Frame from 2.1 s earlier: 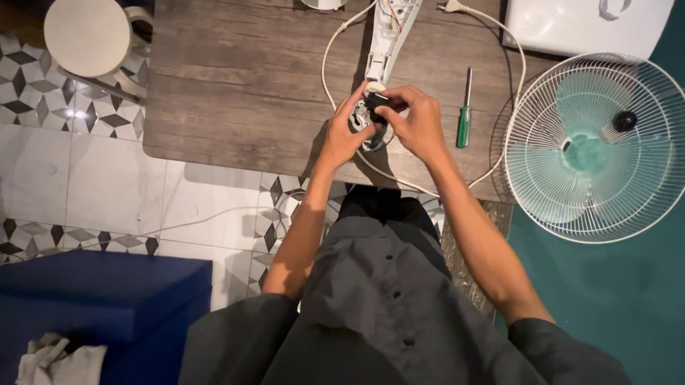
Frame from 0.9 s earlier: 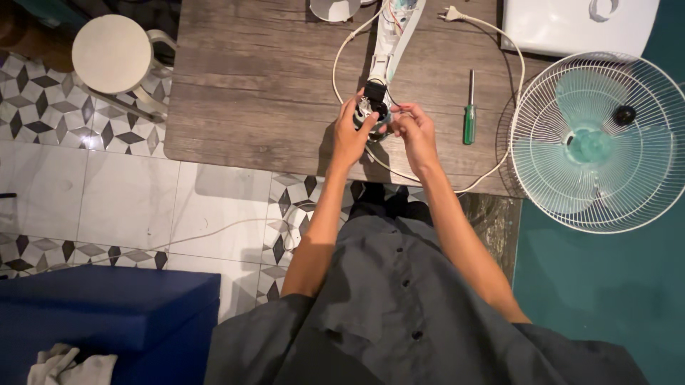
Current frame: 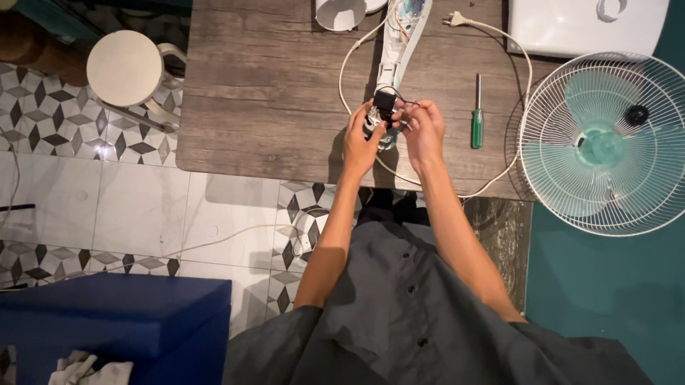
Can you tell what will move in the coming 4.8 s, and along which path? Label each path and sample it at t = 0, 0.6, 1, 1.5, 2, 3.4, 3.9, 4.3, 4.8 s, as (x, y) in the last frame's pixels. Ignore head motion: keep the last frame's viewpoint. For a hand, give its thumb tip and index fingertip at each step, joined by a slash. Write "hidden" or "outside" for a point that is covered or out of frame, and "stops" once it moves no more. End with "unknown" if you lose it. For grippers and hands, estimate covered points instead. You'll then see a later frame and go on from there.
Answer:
right hand: (411, 109)/(416, 107) (401, 119)/(404, 117) (402, 119)/(403, 111) (399, 110)/(396, 103) (404, 103)/(401, 96) (408, 132)/(407, 121) (396, 134)/(402, 126) (401, 127)/(417, 119) (403, 127)/(400, 125)

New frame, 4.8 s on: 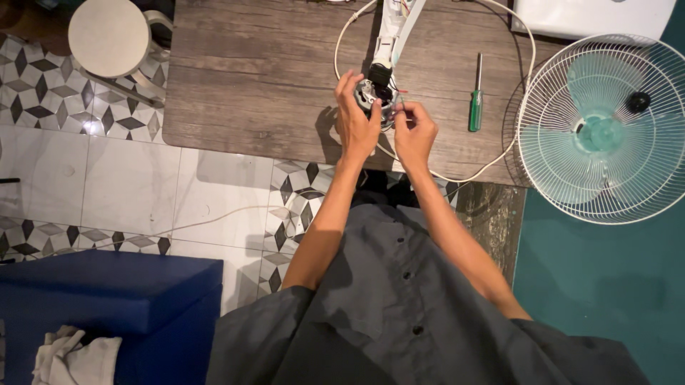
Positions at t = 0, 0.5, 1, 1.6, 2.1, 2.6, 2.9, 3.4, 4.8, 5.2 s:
left hand: (378, 101)/(357, 74) (381, 106)/(361, 69) (376, 106)/(382, 88) (373, 109)/(389, 89) (373, 103)/(383, 91) (373, 102)/(387, 84) (372, 103)/(386, 84) (382, 106)/(387, 90) (377, 108)/(376, 87) (376, 110)/(370, 85)
right hand: (400, 111)/(397, 109) (407, 101)/(406, 93) (396, 105)/(400, 99) (403, 96)/(398, 101) (405, 88)/(404, 84) (383, 122)/(390, 115) (399, 103)/(403, 95) (403, 100)/(411, 93) (397, 80)/(392, 83) (393, 70)/(397, 64)

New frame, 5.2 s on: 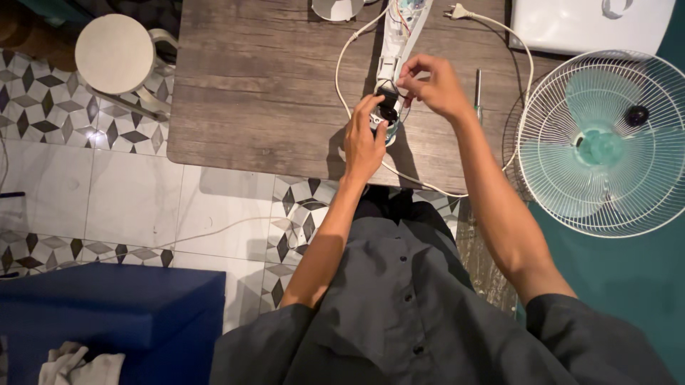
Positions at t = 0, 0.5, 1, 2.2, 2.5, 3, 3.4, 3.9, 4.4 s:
left hand: (383, 122)/(379, 98) (390, 131)/(382, 79) (390, 131)/(383, 82) (382, 135)/(363, 96) (389, 139)/(362, 98) (390, 134)/(363, 95) (391, 149)/(364, 92) (383, 133)/(348, 103) (383, 131)/(353, 106)
right hand: (400, 83)/(404, 78) (401, 97)/(398, 91) (403, 95)/(405, 95) (395, 115)/(387, 106) (402, 123)/(397, 114) (394, 112)/(396, 108) (398, 119)/(397, 115) (384, 119)/(388, 115) (391, 120)/(387, 114)

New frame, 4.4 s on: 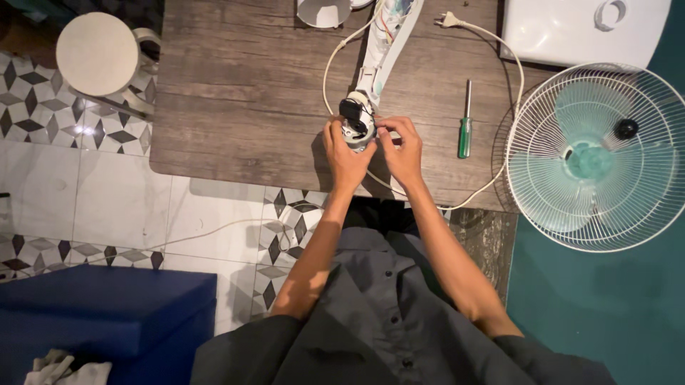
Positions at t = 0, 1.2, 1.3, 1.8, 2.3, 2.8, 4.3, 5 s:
white fan neck with motor and cord: (380, 55) (390, 33) (390, 33) (394, 47) (370, 44) (368, 49) (384, 46) (387, 47)
left hand: (374, 139)/(343, 114) (391, 114)/(364, 101) (387, 115)/(361, 102) (366, 134)/(348, 117) (302, 123)/(290, 97) (274, 93)/(262, 61) (285, 78)/(275, 20) (291, 65)/(267, 24)
right hand: (381, 129)/(378, 123) (405, 131)/(397, 120) (411, 114)/(404, 108) (415, 51)/(414, 56) (381, 62)/(393, 61) (375, 70)/(393, 73) (478, 54)/(489, 44) (475, 56)/(480, 49)

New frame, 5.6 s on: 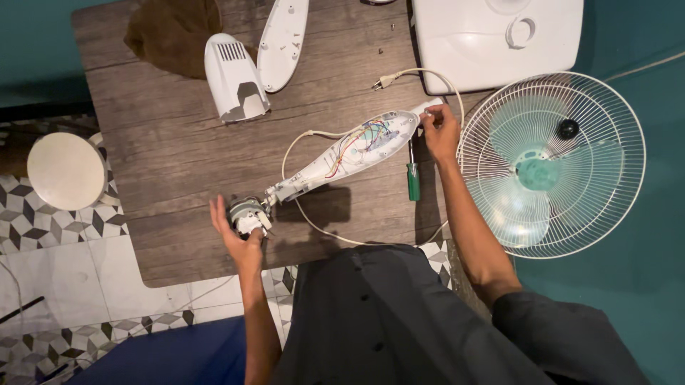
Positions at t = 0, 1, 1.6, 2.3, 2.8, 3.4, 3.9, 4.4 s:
white fan neck with motor and cord: (338, 159) (337, 165) (340, 167) (347, 162) (346, 164) (340, 169) (333, 187) (332, 186)
left hand: (259, 231)/(221, 195) (273, 241)/(255, 222) (280, 209)/(255, 190) (390, 143)/(399, 116) (378, 155)/(379, 126) (338, 178)/(328, 161) (315, 185)/(311, 179) (340, 220)/(338, 210)
right hand: (426, 115)/(428, 110) (428, 114)/(434, 113) (432, 127)/(437, 116) (441, 116)/(434, 121) (435, 119)/(432, 122) (431, 122)/(429, 126) (395, 166)/(396, 159) (377, 182)/(370, 173)

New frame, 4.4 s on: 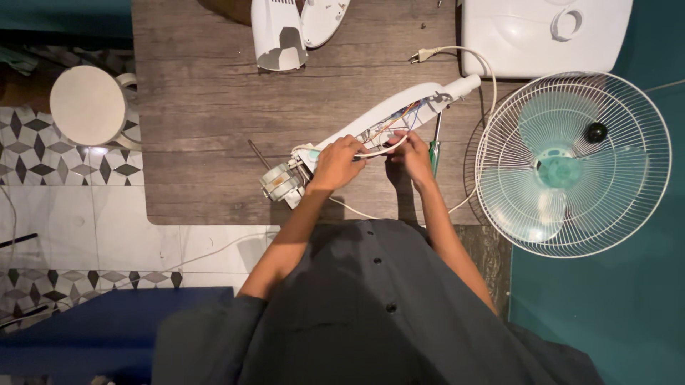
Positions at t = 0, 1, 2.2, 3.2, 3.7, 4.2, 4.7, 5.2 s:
white fan neck with motor and cord: (361, 134) (356, 134) (363, 127) (361, 128) (356, 124) (353, 126) (351, 133) (341, 139)
left hand: (366, 162)/(365, 152) (341, 145)/(338, 125) (338, 128)/(338, 118) (326, 162)/(324, 131) (312, 144)/(319, 116) (308, 146)/(311, 112) (308, 150)/(309, 110) (236, 44)/(238, 42)
right hand: (402, 141)/(396, 133) (404, 144)/(399, 139) (441, 104)/(440, 73) (441, 106)/(438, 74) (433, 119)/(440, 88) (441, 119)/(437, 94) (426, 46)/(425, 38) (402, 25)/(403, 16)

